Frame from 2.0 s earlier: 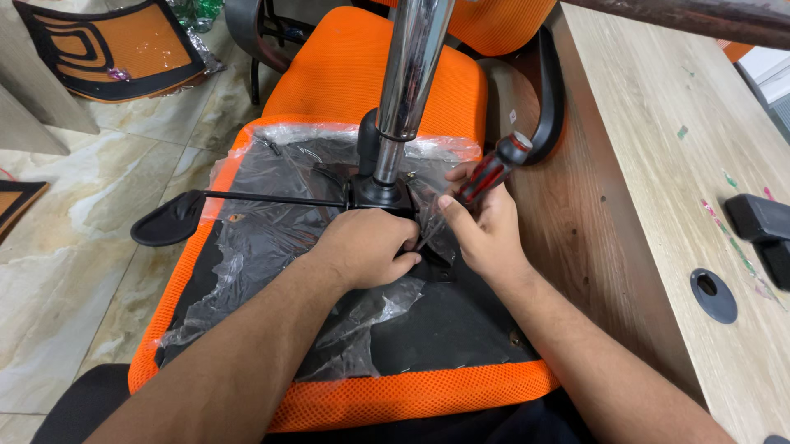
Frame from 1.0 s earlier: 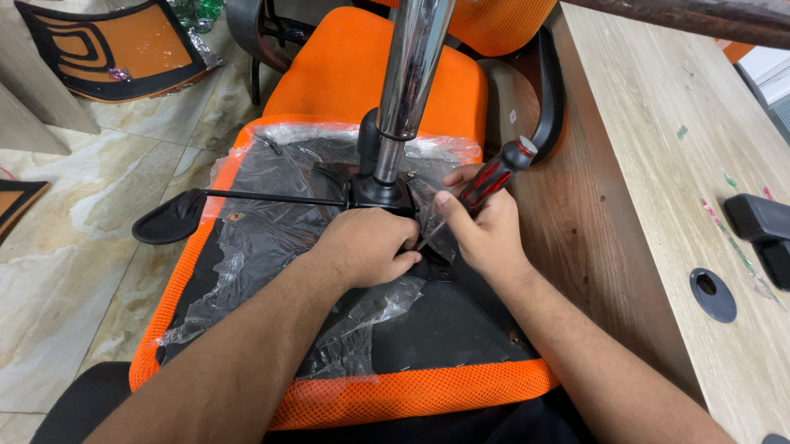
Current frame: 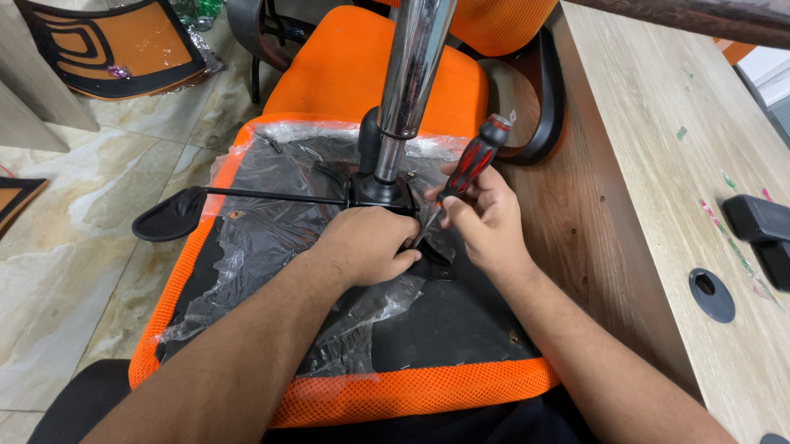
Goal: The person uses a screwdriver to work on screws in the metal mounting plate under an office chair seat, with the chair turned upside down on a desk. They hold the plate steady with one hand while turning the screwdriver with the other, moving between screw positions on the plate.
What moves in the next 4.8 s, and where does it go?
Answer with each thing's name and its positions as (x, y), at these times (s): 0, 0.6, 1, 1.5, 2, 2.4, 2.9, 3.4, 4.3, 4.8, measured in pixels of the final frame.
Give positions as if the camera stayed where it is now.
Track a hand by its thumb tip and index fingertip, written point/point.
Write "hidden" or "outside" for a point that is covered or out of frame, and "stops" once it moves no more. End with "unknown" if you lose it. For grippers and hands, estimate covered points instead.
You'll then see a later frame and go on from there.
red and black screwdriver: (460, 178) (459, 179) (470, 184) (478, 187) (465, 177) (469, 180) (461, 177) (484, 175) (479, 174) (458, 174)
left hand: (414, 260)/(399, 252) (415, 259)/(402, 249) (414, 259)/(400, 249) (414, 259)/(400, 249) (414, 262)/(399, 253) (414, 261)/(400, 252) (415, 261)/(402, 251) (413, 261)/(410, 229) (415, 260)/(405, 240) (416, 260)/(401, 248)
right hand: (450, 201)/(448, 171) (448, 204)/(444, 174) (452, 200)/(448, 175) (445, 197)/(447, 182) (439, 198)/(446, 177) (439, 200)/(451, 177) (440, 198)/(449, 170) (473, 191)/(477, 159) (464, 191)/(470, 160) (445, 196)/(446, 167)

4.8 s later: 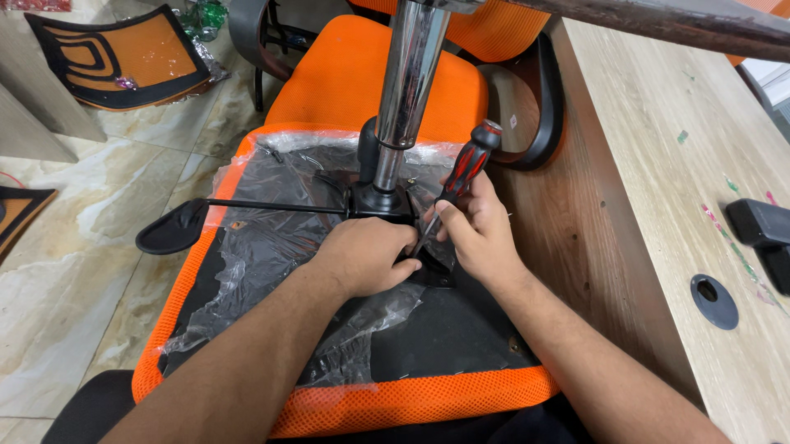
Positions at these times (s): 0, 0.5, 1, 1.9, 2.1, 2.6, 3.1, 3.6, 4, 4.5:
red and black screwdriver: (457, 183) (453, 181) (451, 183) (469, 184) (457, 185) (472, 185) (461, 186) (463, 186) (473, 185) (470, 185)
left hand: (416, 268)/(401, 257) (415, 269)/(403, 254) (415, 269)/(401, 248) (413, 268)/(404, 217) (414, 269)/(404, 222) (414, 268)/(404, 234) (416, 272)/(398, 235) (418, 271)/(402, 228) (416, 272)/(394, 248) (417, 270)/(395, 244)
right hand: (444, 205)/(444, 176) (441, 204)/(441, 174) (437, 208)/(435, 193) (452, 199)/(453, 179) (445, 205)/(446, 183) (454, 201)/(457, 178) (447, 203)/(450, 179) (443, 200)/(449, 182) (459, 201)/(462, 177) (452, 201)/(456, 178)

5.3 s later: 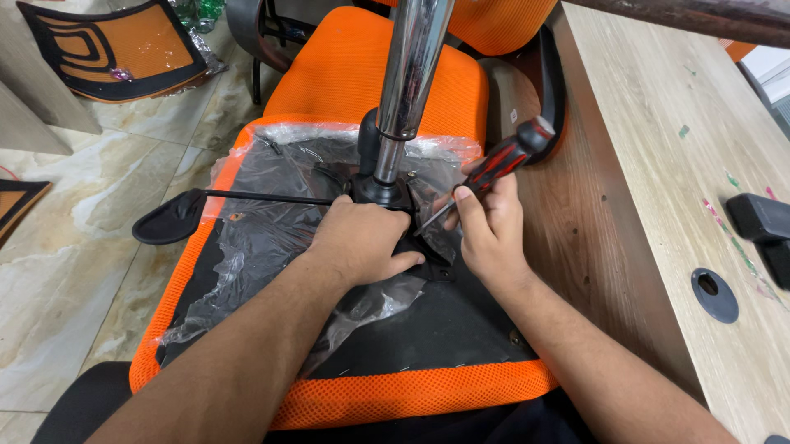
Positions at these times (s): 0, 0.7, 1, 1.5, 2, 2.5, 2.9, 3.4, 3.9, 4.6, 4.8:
red and black screwdriver: (481, 178) (472, 177) (462, 176) (462, 176) (461, 178) (474, 176) (461, 175) (465, 177) (452, 175) (465, 174) (469, 173)
right hand: (463, 189)/(467, 168) (450, 190)/(457, 172) (444, 193)/(444, 178) (447, 191)/(443, 180) (445, 196)/(444, 185) (455, 191)/(455, 176) (446, 192)/(446, 179) (444, 190)/(448, 179) (439, 201)/(437, 192) (445, 187)/(447, 177) (450, 189)/(451, 173)

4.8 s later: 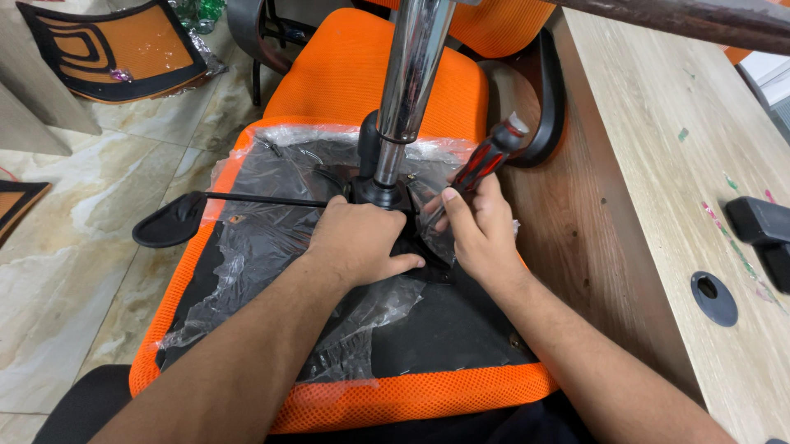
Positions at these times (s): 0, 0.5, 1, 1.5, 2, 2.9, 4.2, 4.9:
red and black screwdriver: (469, 176) (453, 179) (463, 177) (483, 179) (464, 180) (472, 183) stops
left hand: (419, 269)/(388, 240) (418, 269)/(388, 241) (419, 270)/(388, 242) (419, 270)/(396, 245) (415, 267)/(396, 248) (417, 271)/(391, 246) (414, 263)/(399, 252) (410, 261)/(399, 254)
right hand: (450, 192)/(452, 176) (437, 200)/(434, 193) (444, 194)/(445, 185) (465, 189)/(466, 178) (447, 198)/(446, 188) (454, 197)/(454, 186) (436, 201)/(447, 187) (449, 192)/(452, 186)

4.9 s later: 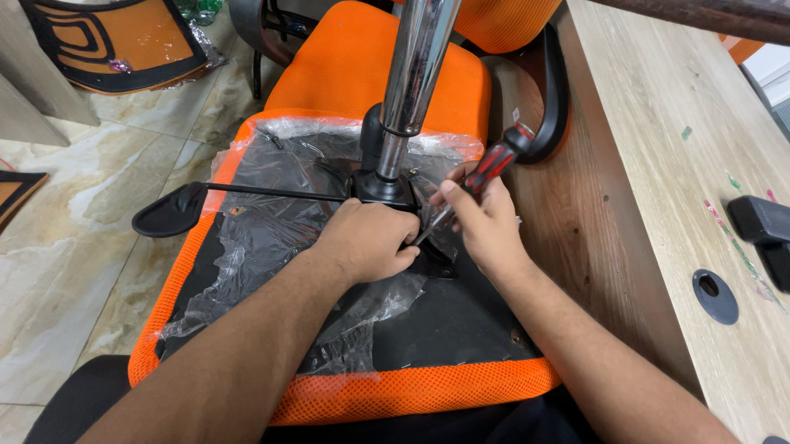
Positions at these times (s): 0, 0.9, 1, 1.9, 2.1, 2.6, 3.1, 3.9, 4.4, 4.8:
red and black screwdriver: (476, 181) (467, 176) (464, 178) (476, 178) (459, 174) (462, 175) (470, 174) (486, 190) (481, 184) (484, 192)
right hand: (451, 186)/(454, 180) (452, 198)/(448, 170) (445, 200)/(447, 174) (453, 184)/(458, 169) (451, 193)/(452, 167) (461, 196)/(457, 164) (462, 188)/(458, 166) (444, 185)/(453, 178) (451, 187)/(455, 173) (445, 190)/(450, 180)

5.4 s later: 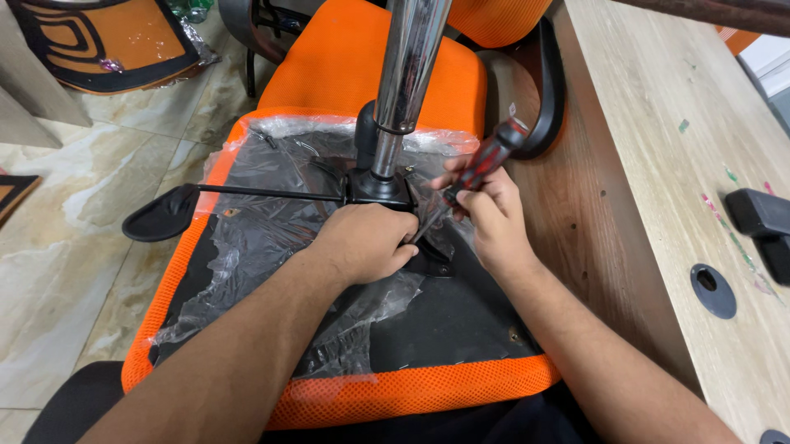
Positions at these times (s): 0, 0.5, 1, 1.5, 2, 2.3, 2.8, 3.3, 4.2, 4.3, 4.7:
red and black screwdriver: (470, 178) (465, 177) (474, 183) (475, 180) (507, 178) (516, 178) (500, 177) (497, 180) (486, 179) (484, 176) (491, 184)
left hand: (411, 254)/(399, 244) (411, 255)/(400, 244) (413, 254)/(401, 244) (414, 254)/(402, 244) (422, 268)/(415, 246) (423, 268)/(416, 247) (445, 263)/(426, 250) (443, 256)/(417, 247) (439, 249)/(415, 242) stops
right hand: (460, 192)/(456, 169) (453, 198)/(451, 167) (448, 189)/(458, 172) (450, 174)/(465, 165) (507, 173)/(503, 152) (516, 179)/(519, 155) (496, 174)/(498, 160) (501, 174)/(495, 165) (497, 176)/(485, 164) (487, 176)/(481, 163) (495, 171)/(485, 167)

